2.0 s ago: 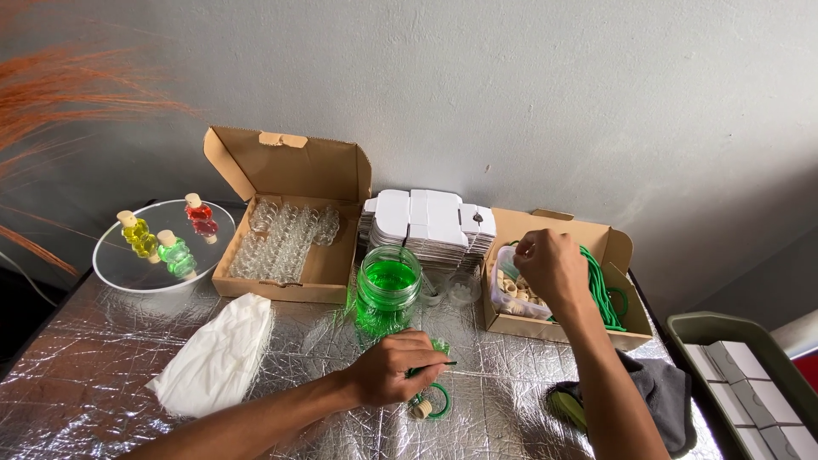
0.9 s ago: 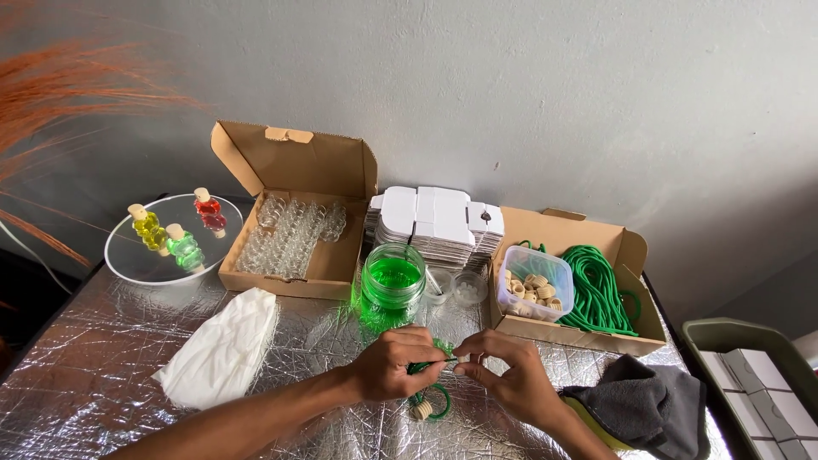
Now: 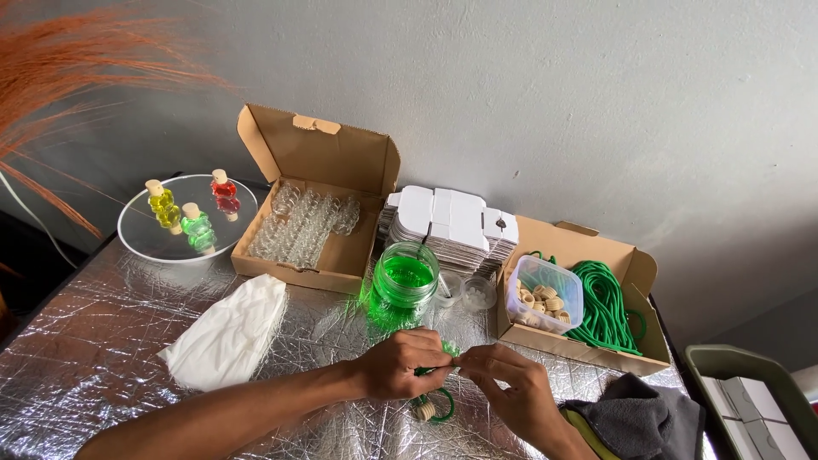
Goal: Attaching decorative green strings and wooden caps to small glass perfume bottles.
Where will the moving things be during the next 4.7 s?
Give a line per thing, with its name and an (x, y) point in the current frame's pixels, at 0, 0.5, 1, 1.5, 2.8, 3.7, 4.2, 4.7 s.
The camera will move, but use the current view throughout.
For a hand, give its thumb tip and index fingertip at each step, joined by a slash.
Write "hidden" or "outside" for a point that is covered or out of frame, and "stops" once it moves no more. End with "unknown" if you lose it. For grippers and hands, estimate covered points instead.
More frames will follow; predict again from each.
green string: (442, 394) (442, 393) (442, 393) (443, 384) (516, 355) (453, 357) stops
wooden bottle cap: (426, 410) (426, 410) (426, 410) (426, 409) (443, 358) (454, 351) (453, 351) (448, 349)
left hand: (449, 373)/(443, 377) (448, 372)/(437, 381) (449, 373)/(449, 373) (450, 367)/(461, 345) (456, 368)/(459, 357) (448, 362)/(452, 341) (453, 363)/(452, 347) (446, 353)/(461, 343)
right hand: (462, 376)/(457, 365) (460, 379)/(461, 363) (463, 377)/(458, 362) (463, 368)/(460, 359) (610, 343)/(600, 344) (463, 372)/(462, 362) (461, 371)/(450, 359) (465, 369)/(461, 369)

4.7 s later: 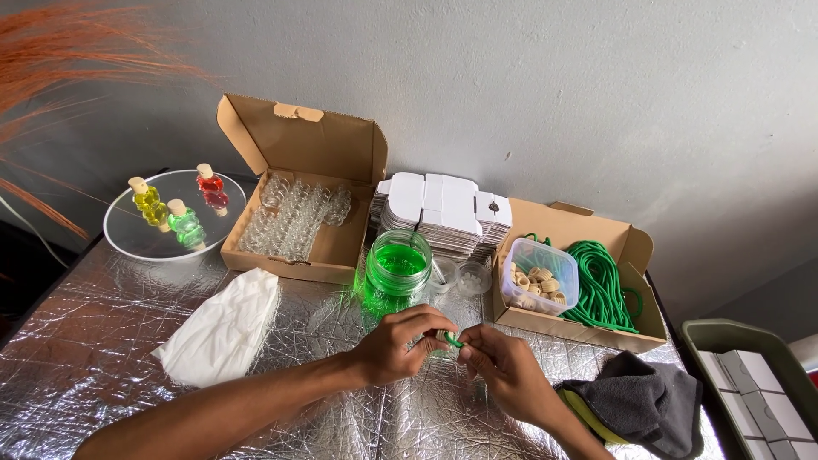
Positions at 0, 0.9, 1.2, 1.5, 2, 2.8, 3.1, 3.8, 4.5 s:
green string: (452, 340) (465, 342) (471, 346) (474, 352) (476, 344) (465, 342) (475, 339) stops
left hand: (441, 340)/(454, 329) (430, 339)/(457, 333) (433, 343)/(461, 332) (432, 348)/(461, 342) (440, 343)/(460, 329) (450, 353)/(461, 339) (451, 352)/(463, 339) (452, 352)/(463, 338) (448, 340)/(457, 324)
right hand: (460, 355)/(455, 355) (469, 351)/(470, 344) (461, 353)/(461, 340) (460, 361)/(460, 354) (488, 340)/(482, 346) (489, 346)/(477, 340) (490, 343)/(481, 343) (481, 347)/(475, 348) (485, 357)/(475, 343)

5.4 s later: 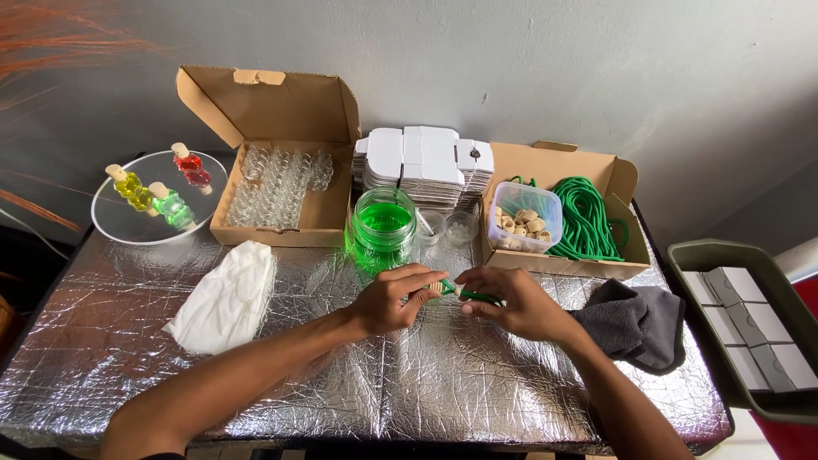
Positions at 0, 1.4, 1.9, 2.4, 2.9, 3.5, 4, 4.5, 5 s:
green string: (470, 295) (467, 292) (471, 289) (475, 289) (475, 292) (474, 294) (487, 280) (488, 282) (478, 280)
wooden bottle cap: (436, 287) (439, 291) (440, 292) (439, 288) (443, 289) (443, 289) (469, 275) (466, 272) (457, 277)
tiny wooden bead: (458, 290) (450, 288) (450, 290) hidden hidden hidden (477, 275) (479, 276) (467, 274)
left hand: (437, 293)/(446, 278) (441, 299)/(449, 280) (441, 300)/(451, 283) (440, 298)/(448, 279) (441, 296)/(448, 279) (441, 298)/(449, 280) (442, 298)/(447, 268) (435, 298)/(440, 262) (440, 291)/(444, 278)
right hand: (463, 308)/(455, 286) (453, 307)/(440, 290) (459, 291)/(451, 290) (458, 292)/(451, 288) (459, 298)/(455, 292) (456, 295)/(450, 277) (461, 281)/(456, 263) (465, 281)/(455, 263) (460, 285)/(452, 270)

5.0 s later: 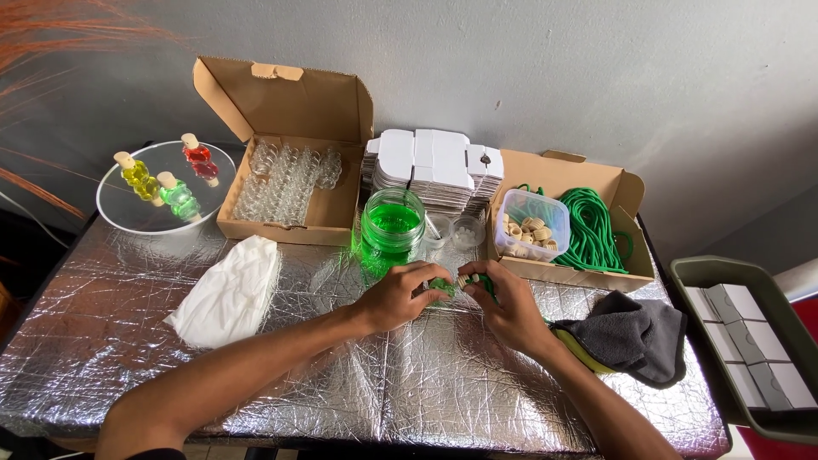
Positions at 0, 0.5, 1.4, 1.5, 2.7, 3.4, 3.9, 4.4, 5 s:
green string: (486, 284) (487, 291) (539, 313) (539, 313) (481, 283) (491, 288) stops
left hand: (447, 293)/(452, 280) (444, 282)/(447, 266) (443, 284)/(451, 273) (444, 285)/(451, 273) (437, 273)/(457, 278) (445, 291)/(460, 282) (445, 304)/(447, 268) stops
right hand: (468, 288)/(460, 273) (463, 296)/(456, 282) (463, 296)/(454, 292) (463, 295)/(454, 291) (469, 290)/(461, 274) stops

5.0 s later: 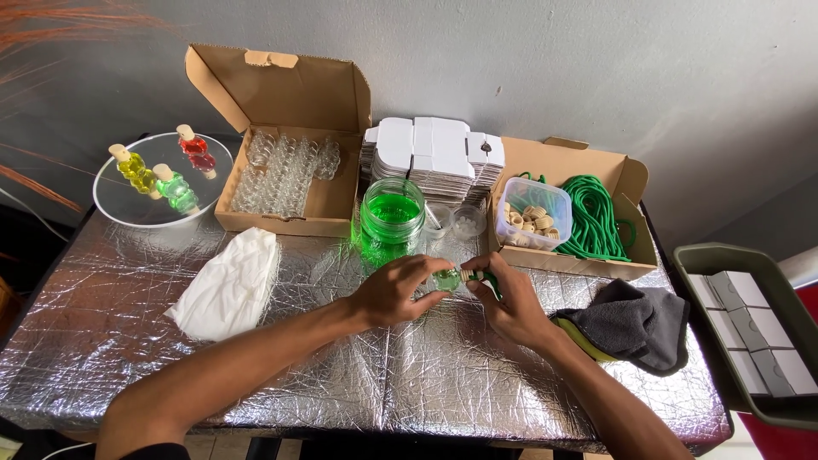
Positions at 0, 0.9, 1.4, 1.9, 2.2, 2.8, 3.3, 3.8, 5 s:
green string: (489, 280) (472, 280) (476, 281) (476, 280) (476, 280) (476, 278) (469, 280) (469, 277) (483, 292)
wooden bottle cap: (468, 275) (465, 279) (464, 284) (466, 284) (467, 283) (469, 283) (461, 286) (457, 296) hidden
small glass bottle of green perfume: (446, 279) (446, 281) (448, 285) (453, 290) (449, 291) (451, 279) (448, 296) (450, 309) (446, 326)
left hand: (443, 294)/(452, 266) (446, 296)/(456, 269) (447, 297)/(459, 272) (440, 292)/(458, 284) (435, 295)/(460, 299) (451, 318)/(461, 261) (448, 315)/(455, 285) (458, 307)/(464, 289) (458, 318)/(463, 307)
right hand: (471, 285)/(463, 271) (466, 287)/(455, 277) (467, 281)/(465, 296) (464, 277)/(476, 311) (462, 277)/(473, 319) (468, 281)/(472, 312) (479, 271)/(472, 296) (474, 278)/(465, 294) (473, 290)/(469, 290)

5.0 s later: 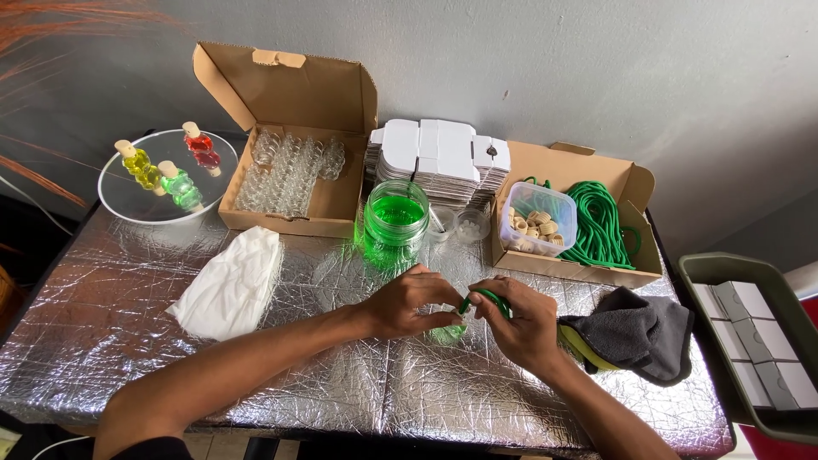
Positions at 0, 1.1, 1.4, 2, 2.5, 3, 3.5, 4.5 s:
green string: (486, 296) (492, 285) (489, 297) (481, 301) (481, 289) (489, 302) (492, 303) (490, 327)
left hand: (460, 322)/(465, 311) (456, 314)/(459, 303) (457, 314)/(461, 305) (458, 311)/(461, 301) (457, 307)/(458, 299) (457, 312)/(457, 305) (459, 313)/(462, 308) (453, 309)/(449, 315)
right hand: (476, 294)/(472, 293) (494, 285)/(488, 278) (496, 292)/(481, 243) (469, 304)/(461, 300) (465, 299)/(462, 278) (463, 304)/(462, 302) (466, 302)/(470, 302) (460, 319)/(443, 304)

